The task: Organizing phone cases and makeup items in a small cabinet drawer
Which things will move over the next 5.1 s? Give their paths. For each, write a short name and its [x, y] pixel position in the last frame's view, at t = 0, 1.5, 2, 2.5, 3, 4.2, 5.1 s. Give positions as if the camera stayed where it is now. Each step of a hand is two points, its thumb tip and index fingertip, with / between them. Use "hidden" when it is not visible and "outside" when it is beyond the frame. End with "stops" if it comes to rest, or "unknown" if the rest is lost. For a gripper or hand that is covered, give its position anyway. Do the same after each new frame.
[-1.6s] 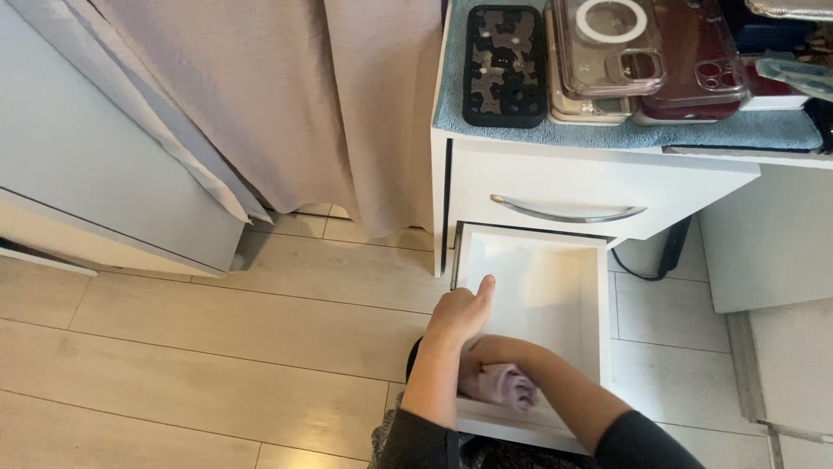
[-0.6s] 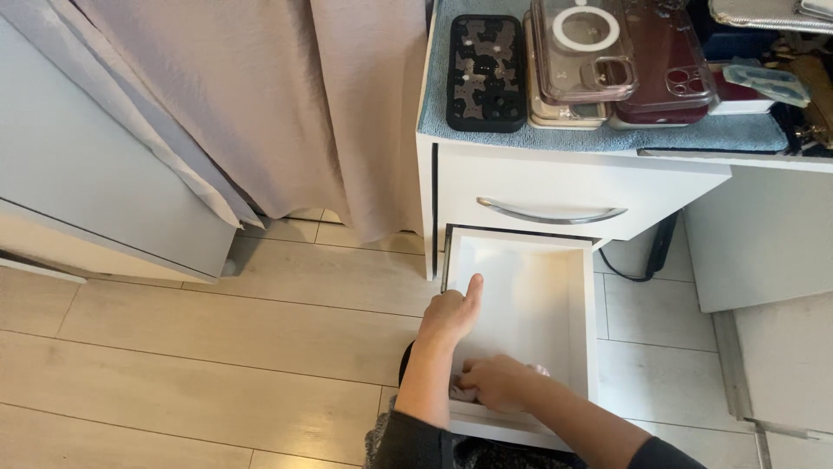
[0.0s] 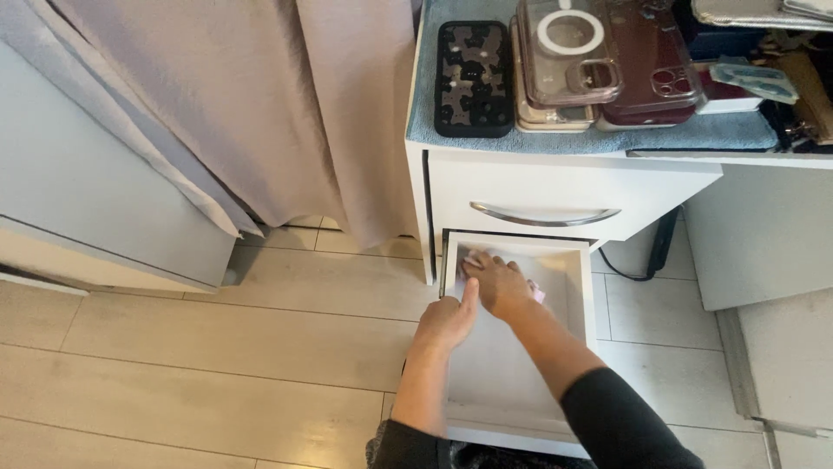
pale pink cleaning cloth: [479, 263] [531, 320] [471, 294] [455, 408] [563, 270] [567, 365] [476, 382]
left hand: [474, 282]/[461, 320] [477, 284]/[464, 322] [461, 271]/[428, 284] [450, 262]/[435, 285] [457, 265]/[446, 297] [474, 289]/[458, 315] [466, 283]/[461, 324]
right hand: [480, 287]/[468, 268] [529, 307]/[526, 310] [469, 263]/[463, 244] [455, 411]/[443, 407] [580, 293]/[555, 275] [543, 321]/[548, 319] [431, 333]/[424, 337]

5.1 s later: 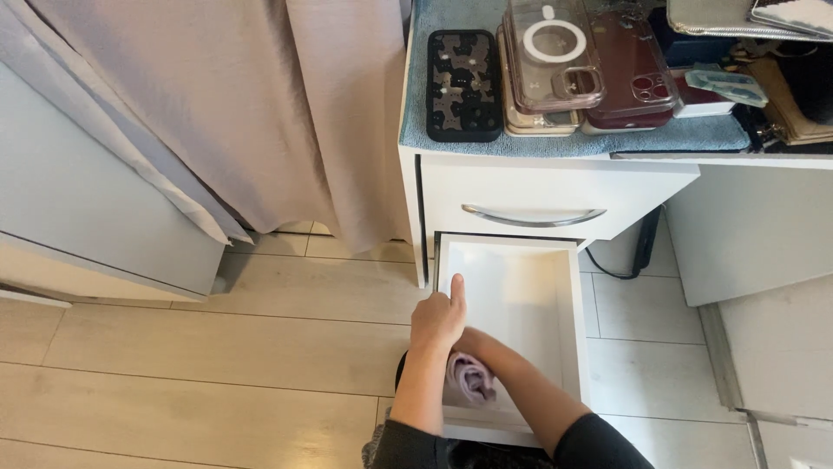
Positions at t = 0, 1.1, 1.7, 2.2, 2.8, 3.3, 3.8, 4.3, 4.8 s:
pale pink cleaning cloth: [470, 377] [511, 297] [465, 301] [503, 266] [482, 307] [487, 340] [504, 298] [506, 302] [485, 314]
left hand: [458, 277]/[454, 318] [498, 286]/[497, 278] [446, 263]/[456, 250] [463, 260]/[498, 255] [483, 277]/[482, 274] [505, 301]/[479, 308] [484, 291]/[477, 290] [457, 260]/[446, 257] [443, 255]/[499, 267]
right hand: [425, 330]/[418, 334] [548, 271]/[539, 254] [513, 286]/[524, 253] [489, 298]/[495, 277] [512, 299]/[526, 269] [520, 268]/[522, 263] [527, 281]/[523, 272] [552, 256]/[543, 258] [498, 266]/[479, 255]

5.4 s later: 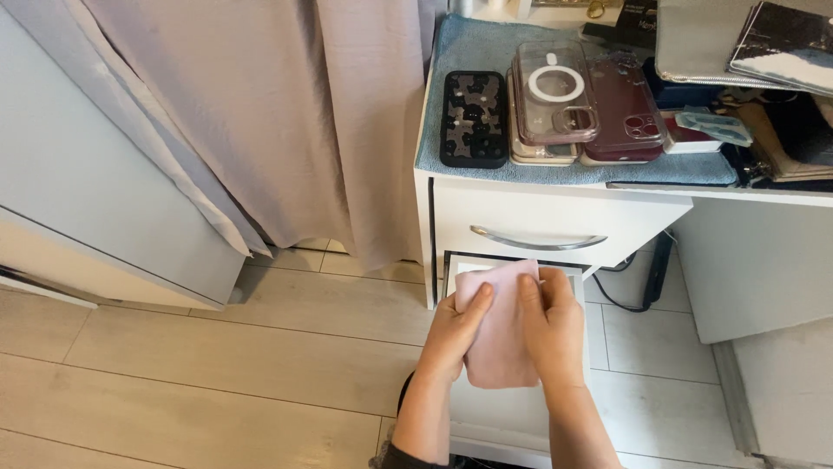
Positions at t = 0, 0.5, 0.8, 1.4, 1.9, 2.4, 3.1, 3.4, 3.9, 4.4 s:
pale pink cleaning cloth: [498, 326] [481, 324] [491, 327] [505, 342] [511, 366] [505, 374] [552, 346] [556, 367] [561, 377] [568, 384]
stack of photo prints: [786, 46] [786, 46] [786, 46] [786, 46] [786, 46] outside [586, 260] [523, 306] [505, 313] [504, 322]
left hand: [488, 288]/[494, 294] [462, 272]/[481, 277] [453, 271]/[482, 270] [491, 285]/[468, 256] [676, 131]/[676, 117] [816, 89]/[825, 81] [530, 272]/[529, 257] [489, 299]/[490, 296] [475, 307]/[476, 304] [448, 295]/[441, 284]
right hand: [523, 279]/[523, 278] [495, 296]/[493, 262] [528, 292]/[499, 262] [517, 301]/[492, 278] [525, 301]/[518, 283] [514, 309]/[500, 304] [580, 293]/[550, 276] [588, 293]/[560, 283] [544, 307]/[535, 308] [535, 319]/[537, 316]

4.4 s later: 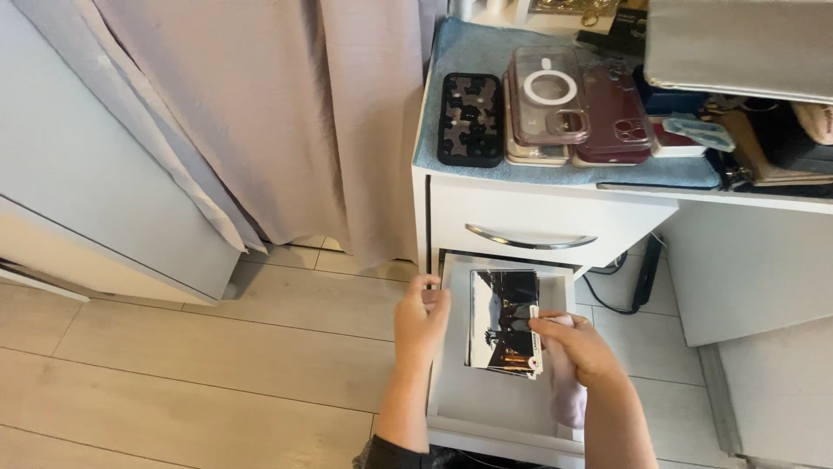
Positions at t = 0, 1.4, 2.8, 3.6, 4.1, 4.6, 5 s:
pale pink cleaning cloth: [566, 384] [518, 342] [548, 317] [549, 322] [593, 345] [578, 386] [568, 385]
stack of photo prints: [504, 322] [473, 305] [480, 291] stops
flat silver zip pouch: [747, 46] [747, 46] [747, 46] [776, 28] [492, 331] [501, 337] [509, 333]
left hand: [449, 294]/[442, 283] [458, 322]/[446, 326] [710, 165]/[692, 132] [739, 37]/[690, 2] [458, 302]/[456, 278] [463, 317]/[464, 299] [451, 304]/[451, 292]
right hand: [534, 320]/[535, 317] [500, 318]/[506, 315] [551, 307]/[523, 297] [548, 319]/[549, 296] [589, 326]/[586, 300] [542, 333]/[545, 332] [544, 326]/[549, 326]

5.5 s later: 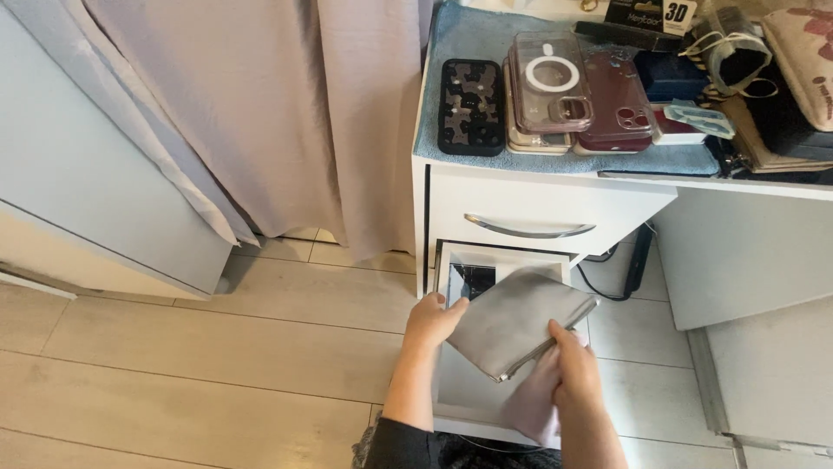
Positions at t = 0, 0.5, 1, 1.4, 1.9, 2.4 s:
pale pink cleaning cloth: [536, 395] [489, 377] [490, 390] [489, 390] [554, 354] [529, 334]
flat silver zip pouch: [518, 322] [521, 299] [509, 300] stops
left hand: [464, 301]/[438, 298] [466, 309]/[449, 288] [450, 317]/[442, 278] [452, 312]/[449, 276] [456, 318]/[450, 280] [456, 317]/[459, 312]
right hand: [552, 324]/[551, 334] [529, 323]/[536, 324] [505, 331]/[504, 342] [502, 330]/[499, 342] [491, 312]/[495, 291] [464, 313]/[459, 272]

